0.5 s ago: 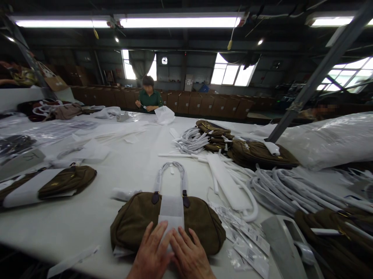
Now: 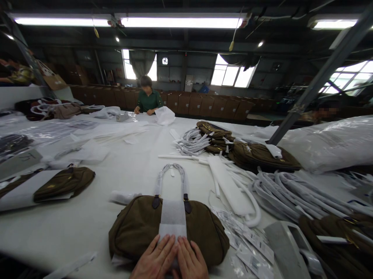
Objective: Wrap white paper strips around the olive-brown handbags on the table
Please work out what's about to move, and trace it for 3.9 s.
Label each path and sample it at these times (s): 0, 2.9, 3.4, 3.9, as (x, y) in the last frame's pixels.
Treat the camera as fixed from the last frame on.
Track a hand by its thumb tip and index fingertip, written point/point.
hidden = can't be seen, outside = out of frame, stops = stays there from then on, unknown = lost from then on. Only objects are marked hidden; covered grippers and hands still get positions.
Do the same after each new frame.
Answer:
white paper strip: (173, 221) (172, 227) (173, 232) (172, 224)
left hand: (174, 275)/(178, 246) outside/(185, 249) (179, 269)/(183, 247) (181, 269)/(185, 246)
right hand: (179, 263)/(176, 244) (203, 244)/(200, 252) unknown

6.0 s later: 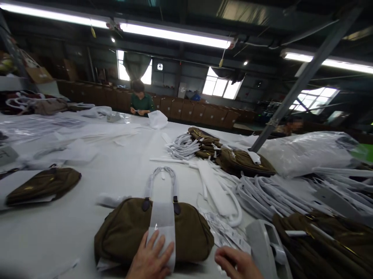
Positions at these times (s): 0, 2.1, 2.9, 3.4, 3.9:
olive-brown handbag: (154, 232) (157, 225) (142, 195) (144, 238) (150, 242)
white paper strip: (163, 226) (164, 226) (134, 188) (147, 233) (156, 235)
left hand: (167, 262)/(174, 242) (149, 233)/(141, 226) (151, 204)/(165, 187) (159, 252)/(176, 241) (191, 263)/(198, 240)
right hand: (209, 248)/(209, 257) (182, 220)/(186, 210) (232, 242)/(229, 235) (233, 226)/(229, 223) (252, 217)/(245, 214)

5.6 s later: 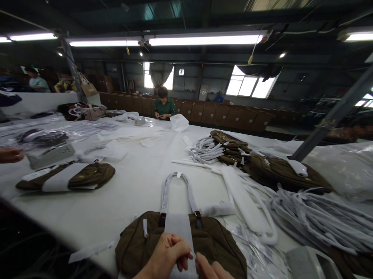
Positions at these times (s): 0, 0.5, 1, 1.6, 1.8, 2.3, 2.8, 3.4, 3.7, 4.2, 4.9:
hang tag in clear sleeve: hidden hidden (180, 251) (175, 252) (167, 248) (166, 239) stops
left hand: (191, 248)/(194, 264) (168, 210)/(162, 213) (171, 197)/(169, 201) (160, 212)/(165, 205) (158, 207)/(161, 201) (162, 199)/(162, 192) (164, 203)/(163, 207) (164, 206)/(165, 211) (164, 206)/(164, 212) (165, 206)/(166, 210) (161, 203)/(160, 210)

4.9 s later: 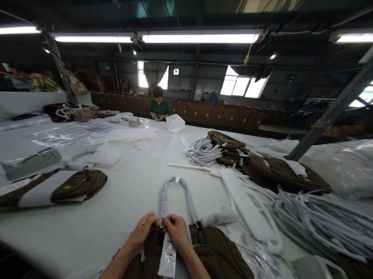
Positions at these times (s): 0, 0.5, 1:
hang tag in clear sleeve: (168, 258) (174, 251) (144, 240)
left hand: (159, 215)/(157, 224) (151, 211)/(151, 211) (152, 207)/(146, 205)
right hand: (163, 217)/(163, 223) (168, 235)/(166, 228) (156, 242)/(153, 238)

